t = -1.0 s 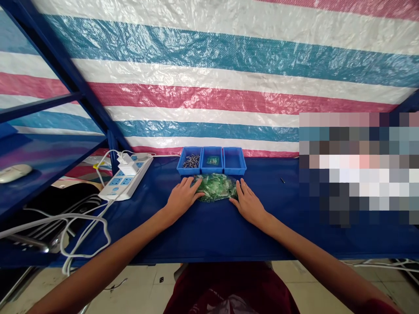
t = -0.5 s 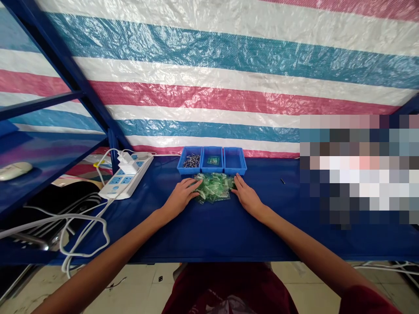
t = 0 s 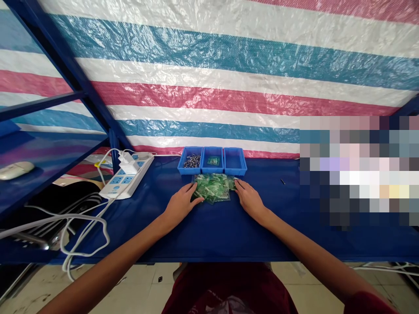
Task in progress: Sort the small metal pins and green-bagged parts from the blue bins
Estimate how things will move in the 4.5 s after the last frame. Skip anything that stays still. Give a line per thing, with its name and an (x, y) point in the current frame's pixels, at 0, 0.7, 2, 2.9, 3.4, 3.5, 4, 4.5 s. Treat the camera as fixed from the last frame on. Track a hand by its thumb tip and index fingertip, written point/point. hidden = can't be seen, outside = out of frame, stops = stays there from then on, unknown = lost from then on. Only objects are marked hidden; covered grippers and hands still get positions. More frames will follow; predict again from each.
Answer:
blue plastic bin: (191, 160) (191, 160) (191, 160) (193, 159) (192, 160) (192, 160) (191, 159) (187, 153)
left hand: (202, 196)/(197, 183) (194, 189)/(198, 180) (197, 166)/(200, 163) (193, 169)/(195, 167) (191, 170)/(195, 169) (191, 170)/(195, 169) (191, 167)/(194, 166) (187, 165)/(192, 163)
right hand: (238, 189)/(232, 182) (237, 189)/(231, 181) (213, 162)/(211, 156) (214, 165)/(206, 159) (223, 182)/(216, 176) (219, 182)/(215, 175) (226, 187)/(220, 184) (224, 177)/(219, 175)

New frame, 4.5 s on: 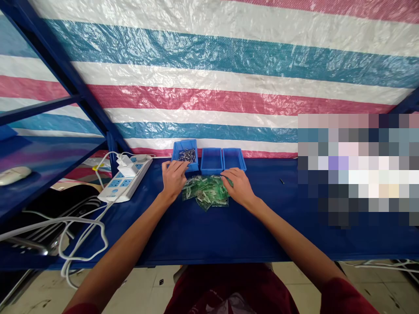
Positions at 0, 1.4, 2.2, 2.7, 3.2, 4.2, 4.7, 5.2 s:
blue plastic bin: (185, 154) (217, 170) (216, 166) (218, 164) (216, 165) (216, 166) (219, 164) (228, 158)
bunch of small metal pins: (187, 156) (219, 175) (219, 173) (222, 184) (217, 189) stops
left hand: (185, 166)/(191, 165) (211, 184)/(214, 183) (222, 199)/(231, 185) stops
right hand: (222, 178)/(218, 176) (233, 163)/(225, 166) (231, 171)/(224, 161) (229, 178)/(220, 166) (227, 181)/(219, 168) (228, 182)/(219, 170) (231, 180)/(222, 167) (240, 171)/(236, 157)

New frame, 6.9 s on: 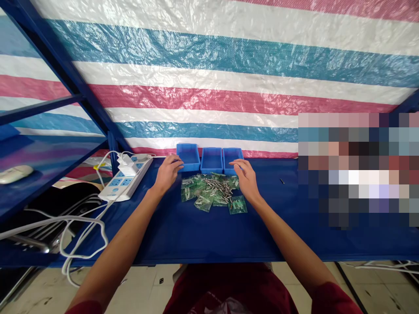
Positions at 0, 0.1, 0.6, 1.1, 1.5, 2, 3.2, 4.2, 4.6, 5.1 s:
small green parts bag: hidden hidden hidden hidden hidden hidden (221, 178) (216, 168) (214, 172) (214, 174)
left hand: (182, 165)/(185, 166) (183, 166)/(186, 167) (182, 170)/(187, 170) (183, 171)/(187, 171) (182, 170)/(188, 171) (182, 171)/(190, 169) (198, 171)/(204, 166) (212, 170)/(210, 177) (208, 172)/(207, 177) (207, 176)/(210, 169)
right hand: (235, 165)/(229, 165) (235, 166)/(230, 165) (233, 173)/(231, 168) (233, 173)/(230, 169) (233, 173)/(228, 169) (232, 173)/(229, 169) (229, 179)/(226, 176) (224, 165)/(219, 165) (226, 173)/(217, 169) (220, 176)/(215, 176)

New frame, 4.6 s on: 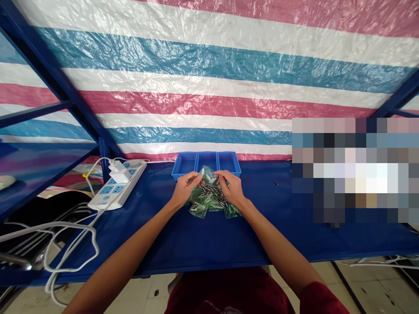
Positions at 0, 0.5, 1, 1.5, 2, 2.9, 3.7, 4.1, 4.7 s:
left hand: (203, 176)/(203, 181) (202, 180)/(205, 173) (204, 179)/(202, 171) (203, 179)/(201, 182) (202, 178)/(203, 178) (201, 178)/(205, 175) (202, 179)/(207, 177) (202, 177)/(201, 174) (203, 178)/(203, 180)
right hand: (221, 177)/(212, 173) (215, 180)/(211, 180) (216, 182)/(207, 177) (219, 180)/(209, 172) (215, 181)/(209, 177) (218, 181)/(210, 178) (216, 181)/(209, 178) (221, 179)/(213, 169) (213, 180)/(211, 177)

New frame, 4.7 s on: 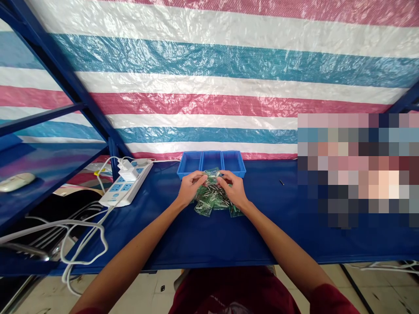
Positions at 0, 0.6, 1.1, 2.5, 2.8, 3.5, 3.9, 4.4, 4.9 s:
small green parts bag: (213, 176) (214, 161) stops
small metal pin: hidden hidden hidden (222, 175) (216, 176) (212, 178) (211, 178) (212, 178) (207, 175)
left hand: (208, 177)/(207, 179) (190, 167)/(196, 172) (206, 183)/(210, 183) (208, 181)/(210, 182) (211, 182)/(212, 177) (207, 179)/(208, 179) (207, 179)/(207, 181) (208, 180)/(208, 179) (205, 174)/(204, 176)
right hand: (217, 179)/(216, 176) (221, 170)/(219, 174) (221, 182)/(220, 185) (222, 175)/(221, 178) (222, 173)/(220, 176) (218, 178)/(216, 181) stops

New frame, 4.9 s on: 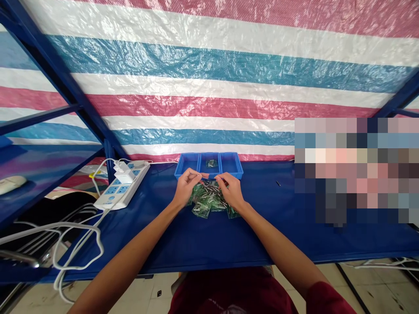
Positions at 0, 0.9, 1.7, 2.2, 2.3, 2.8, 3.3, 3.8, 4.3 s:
small metal pin: (205, 177) (211, 177) (210, 180) (190, 166) (191, 164) (185, 163) stops
left hand: (202, 175)/(201, 178) (204, 178)/(207, 175) (206, 180)/(207, 179) (189, 166)/(190, 175) (187, 164)/(190, 168) (202, 181)/(206, 181) (204, 185)/(206, 186) (205, 185)/(204, 185) (204, 183)/(203, 184)

